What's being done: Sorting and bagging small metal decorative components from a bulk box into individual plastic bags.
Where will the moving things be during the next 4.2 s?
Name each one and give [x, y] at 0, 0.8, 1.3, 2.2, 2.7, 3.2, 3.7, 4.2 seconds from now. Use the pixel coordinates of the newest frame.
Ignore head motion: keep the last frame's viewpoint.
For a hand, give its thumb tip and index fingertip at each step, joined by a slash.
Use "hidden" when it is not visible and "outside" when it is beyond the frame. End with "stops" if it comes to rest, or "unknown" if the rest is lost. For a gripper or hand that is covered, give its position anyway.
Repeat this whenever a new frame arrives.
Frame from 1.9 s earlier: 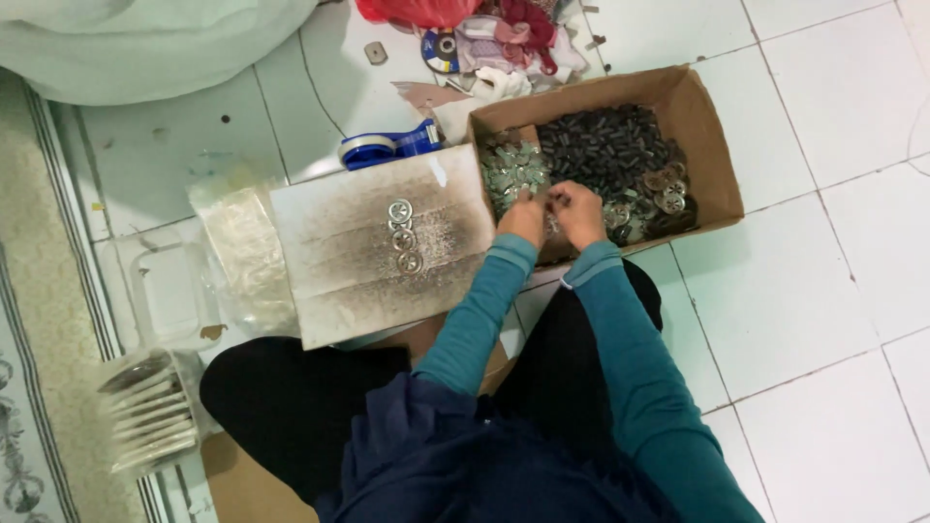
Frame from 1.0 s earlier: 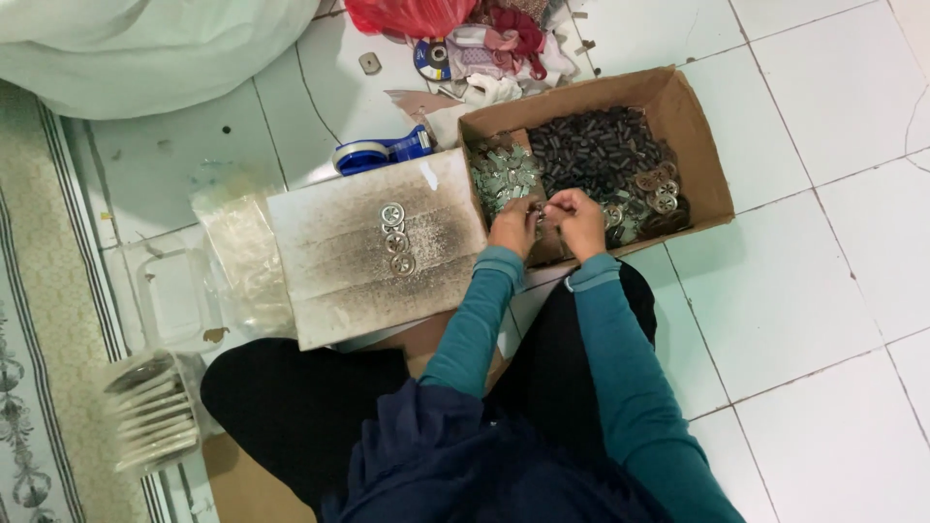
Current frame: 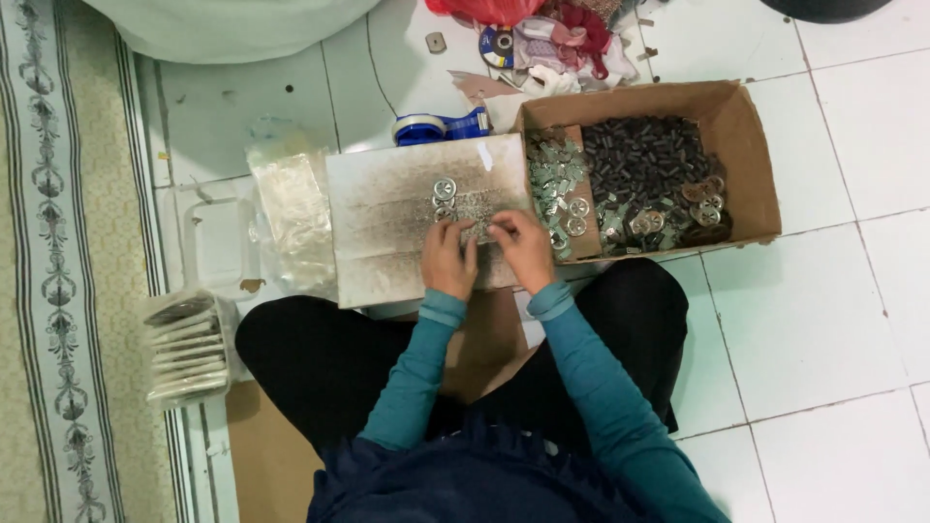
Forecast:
round silver metal ornament: hidden [582, 193] [568, 170] [503, 170] [464, 169] stops
round silver metal ornament: hidden hidden hidden hidden hidden [567, 178] [453, 191] [478, 170]
left hand: [474, 238]/[473, 226] [567, 224]/[561, 216] [559, 185]/[560, 157] [487, 193]/[484, 179] [561, 227]/[561, 230] [556, 198]/[557, 170] [438, 216]/[445, 198] [553, 214]/[568, 197]
right hand: [489, 231]/[494, 222] [586, 205]/[585, 183] [568, 181]/[573, 175] [509, 174]/[511, 167] [586, 218]/[578, 196] [576, 187]/[579, 181] [455, 208]/[458, 194] [585, 194]/[593, 185]

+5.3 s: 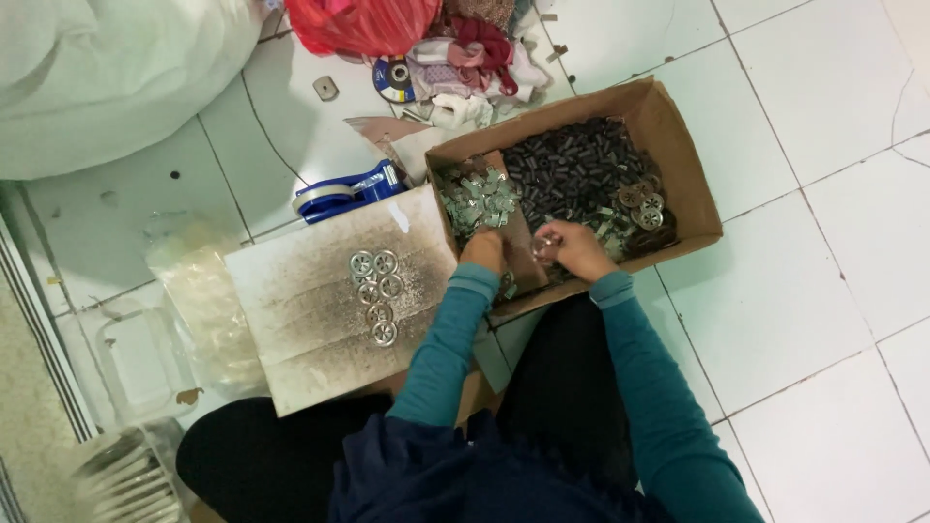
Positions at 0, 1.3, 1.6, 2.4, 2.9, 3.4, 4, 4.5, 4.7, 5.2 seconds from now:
round silver metal ornament: [542, 248] [538, 233] [535, 225] [391, 279] [387, 272] stops
round silver metal ornament: hidden hidden hidden hidden [518, 227] [484, 244] [430, 270] [391, 294] [398, 291] [398, 291]
left hand: [494, 247]/[500, 238] [517, 246]/[523, 230] [532, 230]/[532, 220] [390, 274]/[377, 261] [501, 238]/[500, 215] [497, 228]/[493, 219] [424, 277]/[420, 265] [401, 293]/[392, 279] [466, 258]/[464, 243] [512, 246]/[511, 242]
right hand: [541, 255]/[538, 236] [544, 230]/[544, 225] [544, 226]/[544, 218] [398, 264]/[400, 257] [513, 216]/[515, 207] [515, 218]/[508, 205] [434, 266]/[437, 254] [405, 277]/[407, 263] [468, 233]/[470, 224] [535, 224]/[524, 203]

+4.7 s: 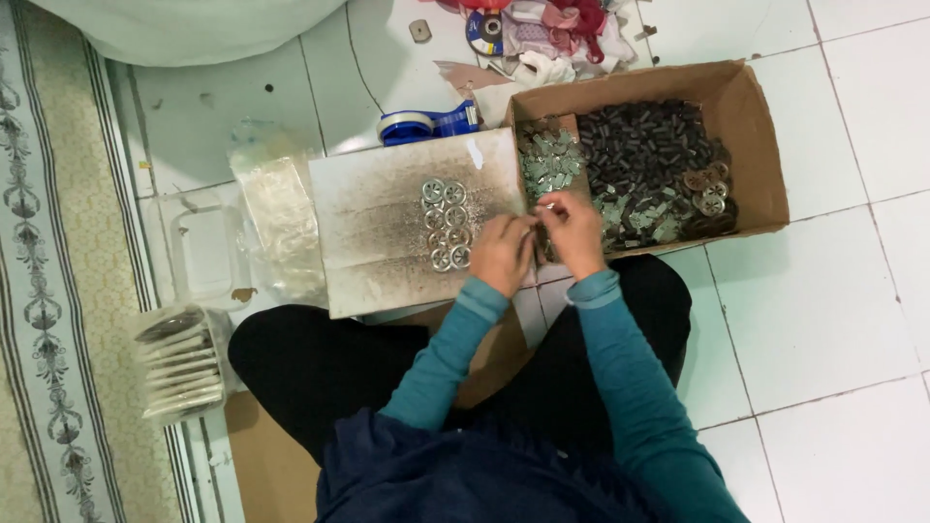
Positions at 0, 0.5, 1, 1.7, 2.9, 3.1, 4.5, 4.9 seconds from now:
round silver metal ornament: hidden hidden [579, 174] [465, 185] [479, 174] stops
small clear plastic bag: hidden hidden hidden hidden [331, 256] [325, 254] [393, 280] [451, 276]
left hand: [531, 236]/[532, 221] [564, 237]/[563, 234] [547, 204]/[566, 187] [425, 227]/[435, 210] [316, 253]/[305, 247] [311, 249]/[299, 234] [480, 276]/[467, 253] [429, 269]/[432, 248]
right hand: [535, 213]/[538, 204] [595, 217]/[587, 196] [583, 177]/[590, 169] [465, 178]/[468, 172] [325, 258]/[328, 262] [336, 240]/[329, 234] [466, 280]/[470, 234] [460, 264]/[465, 222]

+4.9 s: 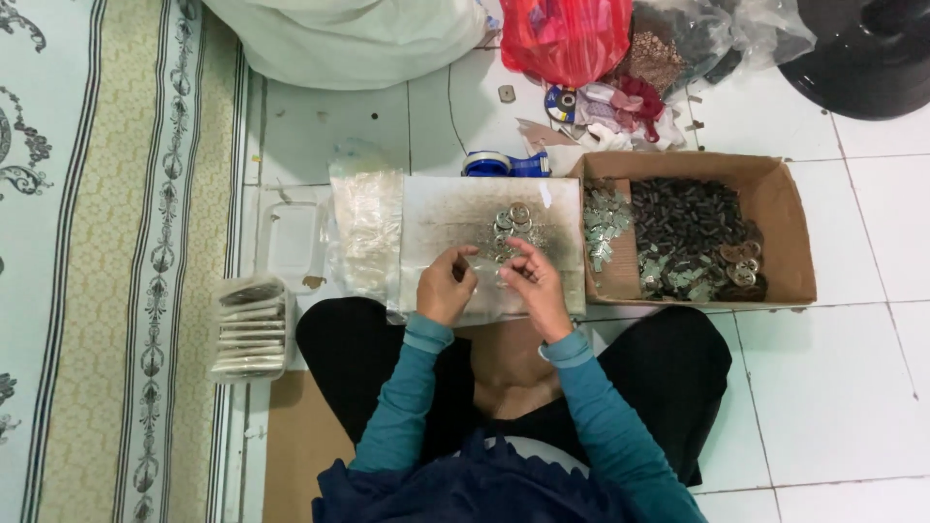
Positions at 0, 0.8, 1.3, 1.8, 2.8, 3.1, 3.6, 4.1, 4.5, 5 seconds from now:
round silver metal ornament: hidden hidden hidden hidden hidden hidden [517, 224] [530, 205] [510, 194] [487, 208]
round silver metal ornament: [503, 216] [503, 216] [503, 216] [510, 214] [529, 207] hidden hidden hidden hidden hidden
small clear plastic bag: [488, 283] [496, 240] [496, 241] [504, 247] [494, 236] [494, 228] [486, 229] [490, 226] [485, 224] [480, 235]
left hand: [470, 274]/[475, 257] [466, 236]/[488, 224] [477, 243]/[492, 217] [490, 238]/[505, 217] [478, 223]/[494, 202] [476, 215]/[491, 191] [469, 221]/[485, 193] [487, 207]/[502, 183] [481, 210]/[490, 178] [478, 215]/[482, 188]
right hand: [498, 274]/[508, 238] [505, 217]/[507, 186] [528, 222]/[531, 208] [522, 223]/[524, 209] [533, 210]/[538, 197] [517, 203]/[514, 185] [514, 225]/[518, 208] [533, 195]/[541, 178] [500, 193]/[503, 170] [483, 205]/[486, 171]

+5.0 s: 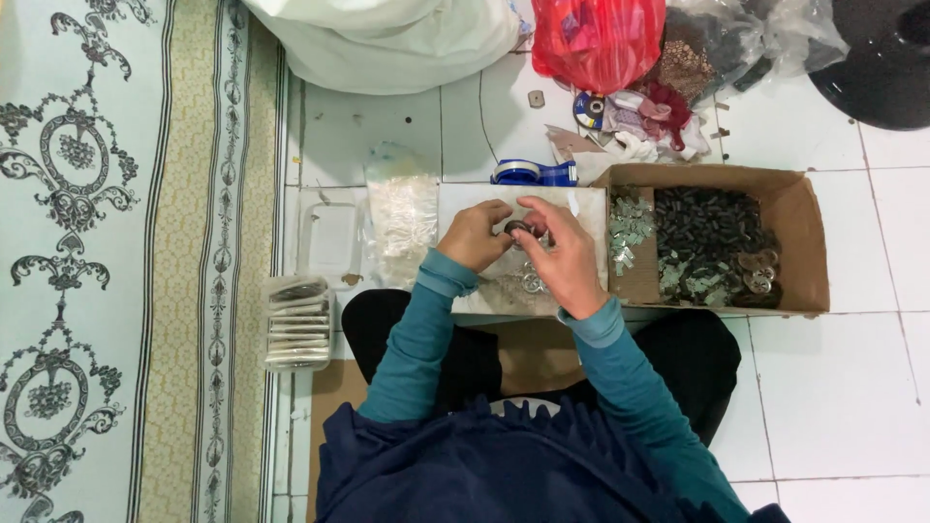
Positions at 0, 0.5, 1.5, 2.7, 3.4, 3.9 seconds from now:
round silver metal ornament: [552, 252] [552, 252] [552, 252] [549, 250] [525, 226] hidden
small clear plastic bag: [509, 253] [512, 251] [515, 242] [520, 225] [532, 237] [531, 230]
left hand: [509, 235]/[513, 208] [513, 238]/[513, 209] [506, 238]/[507, 204] [502, 228]/[504, 188] [526, 236]/[523, 198] [519, 233]/[518, 194]
right hand: [516, 230]/[522, 201] [528, 217]/[532, 187] [563, 212]/[564, 207] [551, 250]/[547, 235] [558, 221]/[562, 209] [547, 246]/[547, 232]

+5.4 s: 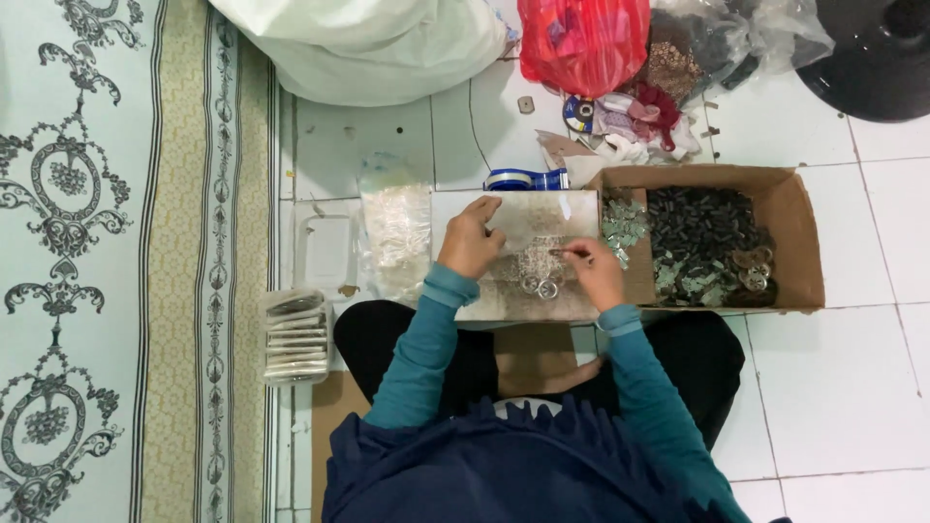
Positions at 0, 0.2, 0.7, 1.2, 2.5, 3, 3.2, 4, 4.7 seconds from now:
round silver metal ornament: [529, 285] [529, 285] [529, 285] [529, 285] [529, 285] [529, 285] [529, 285] [559, 244] hidden
round silver metal ornament: [558, 253] [564, 229] hidden hidden hidden hidden hidden hidden hidden
right hand: [562, 256]/[566, 251] [571, 235]/[576, 228] [558, 261]/[555, 246] [568, 280]/[568, 266] [561, 285]/[564, 274] [532, 239]/[534, 222] [552, 250]/[553, 234] [560, 248]/[567, 236] [500, 261]/[513, 231]

